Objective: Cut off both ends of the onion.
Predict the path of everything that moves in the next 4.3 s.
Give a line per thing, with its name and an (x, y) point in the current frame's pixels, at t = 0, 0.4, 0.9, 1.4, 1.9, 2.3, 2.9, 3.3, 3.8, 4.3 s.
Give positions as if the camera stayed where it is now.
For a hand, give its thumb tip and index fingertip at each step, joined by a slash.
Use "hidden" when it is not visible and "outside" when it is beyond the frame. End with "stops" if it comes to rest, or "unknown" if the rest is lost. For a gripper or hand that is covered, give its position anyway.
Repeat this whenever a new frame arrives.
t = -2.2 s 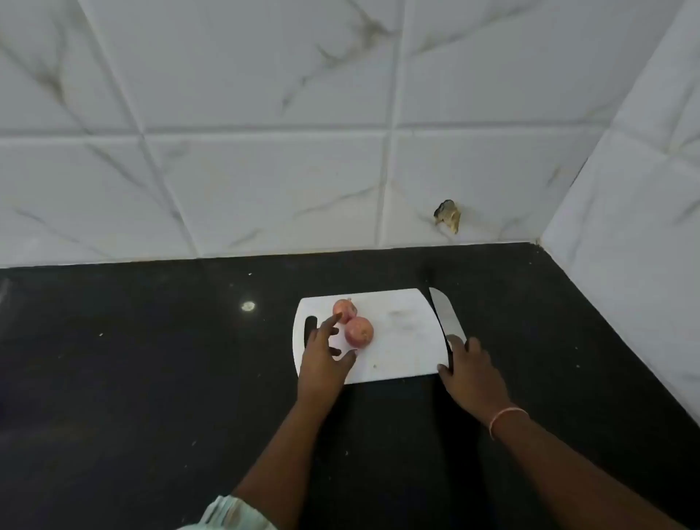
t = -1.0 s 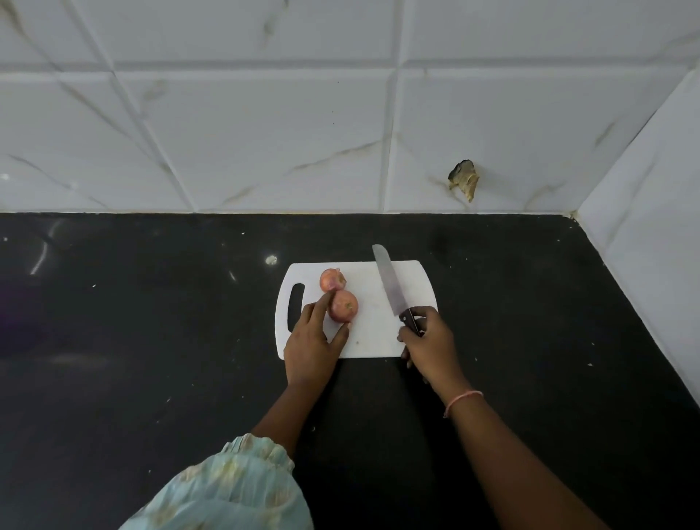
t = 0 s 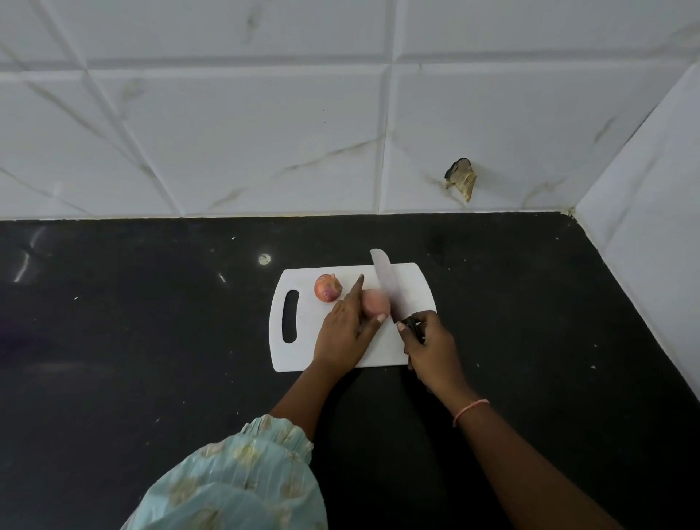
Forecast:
kitchen knife with black handle: (396, 299) (414, 300) (395, 303) (391, 300) (390, 306) (388, 311) (387, 316) (388, 314) (403, 300) (406, 300)
left hand: (383, 313)/(362, 275) (382, 319)/(368, 287) (381, 322)/(372, 289) (380, 324)/(376, 293) (382, 324)/(373, 293) (383, 326)/(372, 295) (387, 322)/(365, 293) (372, 307)/(358, 284) (376, 317)/(354, 293) (372, 310)/(364, 294)
right hand: (400, 324)/(408, 324) (414, 323)/(421, 324) (398, 328)/(409, 325) (398, 320)/(406, 341) (395, 329)/(405, 347) (393, 327)/(401, 340) (392, 334)/(401, 344) (394, 334)/(403, 344) (416, 324)/(424, 330) (411, 334)/(412, 326)

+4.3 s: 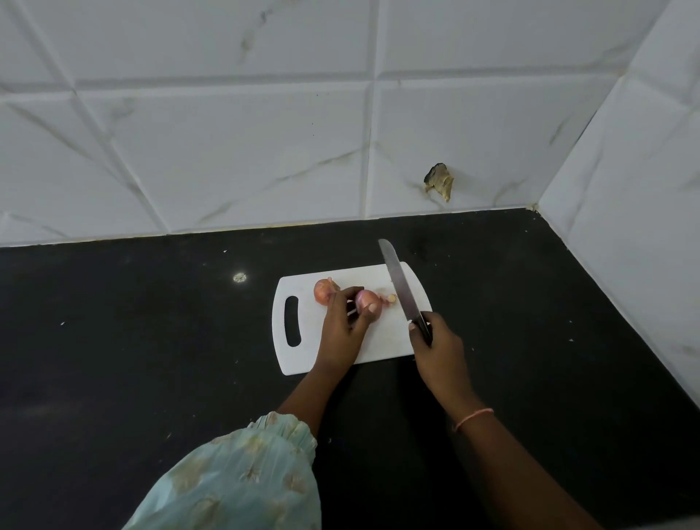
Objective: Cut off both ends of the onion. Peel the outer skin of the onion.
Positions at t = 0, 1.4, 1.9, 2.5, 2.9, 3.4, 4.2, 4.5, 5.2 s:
kitchen knife with black handle: (405, 293) (403, 289) (397, 303) (403, 297) (425, 285) (427, 280) (427, 280) (418, 284) (360, 273)
onion end trimmings: (390, 298) (390, 298) (390, 298) (390, 298) (390, 298) (398, 291) (450, 289) stops
left hand: (373, 305)/(364, 292) (383, 317)/(377, 293) (383, 316)/(373, 291) (380, 327)/(371, 295) stops
right hand: (413, 324)/(412, 317) (406, 324)/(414, 338) (402, 336)/(408, 344) (410, 328)/(420, 343) (431, 325)/(437, 303) (396, 308)/(399, 295) (431, 305)/(437, 302) (426, 310)/(425, 301) (382, 281)/(384, 284)

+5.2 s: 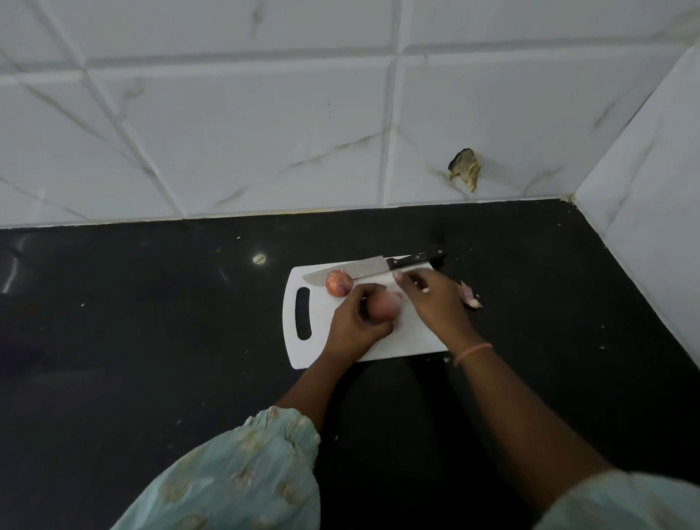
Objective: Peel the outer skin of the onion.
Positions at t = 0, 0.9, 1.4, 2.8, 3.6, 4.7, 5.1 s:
larger red onion: (383, 306) (437, 309) (451, 305) (452, 293) (456, 292) (464, 277) (466, 274)
left hand: (393, 325)/(383, 291) (421, 290)/(440, 295) (439, 288)/(456, 285) (455, 284)/(450, 279) (448, 281)/(450, 277) (454, 262)/(468, 265) (460, 260)/(467, 257)
right hand: (397, 277)/(399, 280) (449, 297)/(445, 301) (482, 292)/(466, 287) (471, 297)/(473, 288) (482, 283)/(476, 283) (481, 280)/(480, 269) (482, 274)/(483, 268)

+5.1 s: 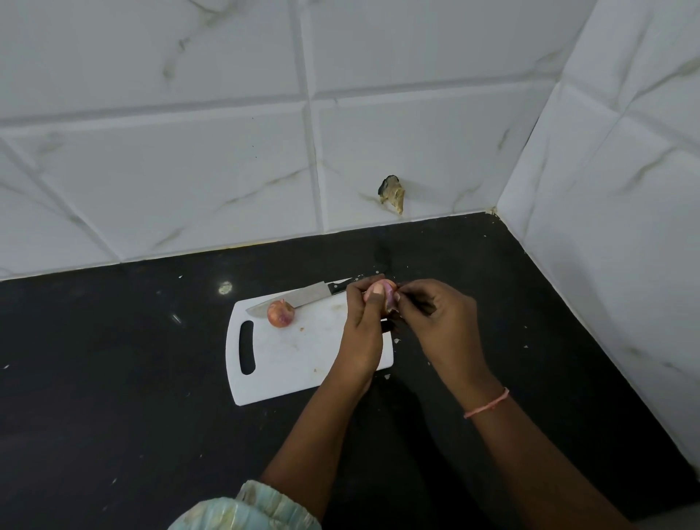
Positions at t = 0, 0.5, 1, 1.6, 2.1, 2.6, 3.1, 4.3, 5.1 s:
larger red onion: (383, 296) (384, 298) (383, 294) (384, 294) (384, 302) (383, 306) (386, 300) (387, 313) (388, 312)
left hand: (376, 284)/(385, 280) (371, 287)/(387, 283) (379, 281)/(388, 275) (373, 288)/(393, 288) (373, 294)/(396, 295) (375, 298)/(404, 298) (381, 287)/(389, 289) (378, 301)/(394, 299) (376, 297)/(391, 297)
right hand: (394, 296)/(396, 290) (395, 292)/(399, 292) (397, 291)/(397, 287) (416, 281)/(414, 279) (426, 284)/(434, 279) (424, 299)/(427, 288) (390, 307)/(398, 284) (444, 300)/(443, 292) (403, 297)/(404, 297)

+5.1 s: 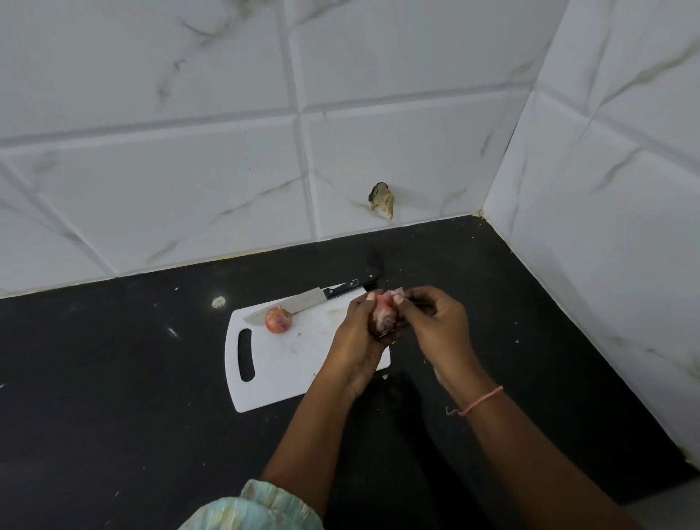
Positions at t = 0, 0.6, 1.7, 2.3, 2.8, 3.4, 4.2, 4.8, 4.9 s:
pink piece of onion skin: (396, 296) (399, 291) (446, 306) hidden hidden hidden hidden (434, 362) (434, 362)
curled piece of onion skin: hidden hidden hidden hidden hidden hidden (405, 286) (423, 282) (430, 287)
left hand: (371, 298)/(386, 298) (374, 306)/(386, 303) (379, 302)/(389, 304) (377, 298)/(381, 303) (376, 301)/(382, 299) (374, 297)/(387, 294) (405, 304)/(390, 296) (393, 332)/(388, 301) (388, 331)/(390, 298)
right hand: (397, 296)/(398, 296) (407, 294)/(410, 292) (442, 314)/(448, 308) (383, 318)/(386, 300) (400, 305)/(390, 297) (390, 311)/(395, 291) (411, 295)/(407, 293) (424, 293)/(423, 288) (431, 295)/(430, 294)

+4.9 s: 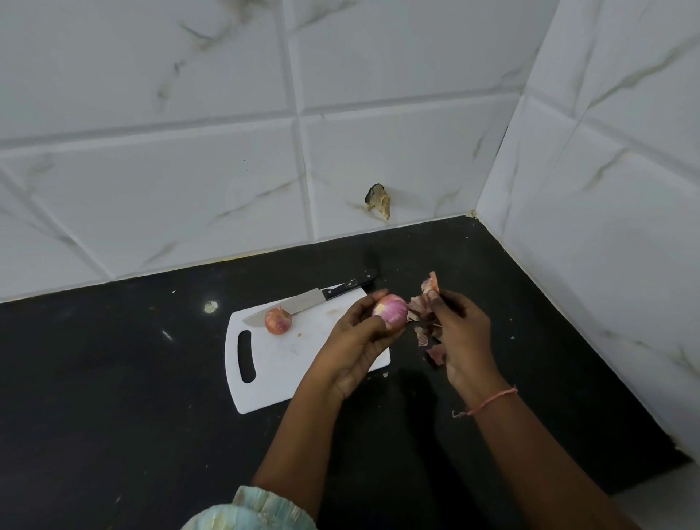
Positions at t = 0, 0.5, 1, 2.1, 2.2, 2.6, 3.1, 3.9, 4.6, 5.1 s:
larger red onion: (390, 313) (386, 308) (391, 308) (362, 321) (355, 324) (337, 331) (332, 323) (327, 326) (332, 326) (334, 317)
curled piece of onion skin: (430, 285) (414, 340) (414, 340) hidden hidden hidden hidden hidden hidden hidden
left hand: (390, 328)/(390, 297) (375, 294)/(400, 303) (378, 296)/(403, 324) (350, 304)/(372, 314) (342, 308)/(366, 316) (329, 316)/(346, 315) (321, 301)/(341, 304) (304, 305)/(337, 306) (318, 320)/(338, 306) (340, 328)/(331, 301)
right hand: (430, 292)/(430, 291) (408, 307)/(416, 281) (403, 292)/(410, 297) (381, 320)/(379, 313) (375, 323)/(372, 307) (348, 328)/(347, 310) (347, 322)/(345, 311) (341, 325)/(343, 315) (353, 321)/(351, 316) (351, 323)/(357, 304)

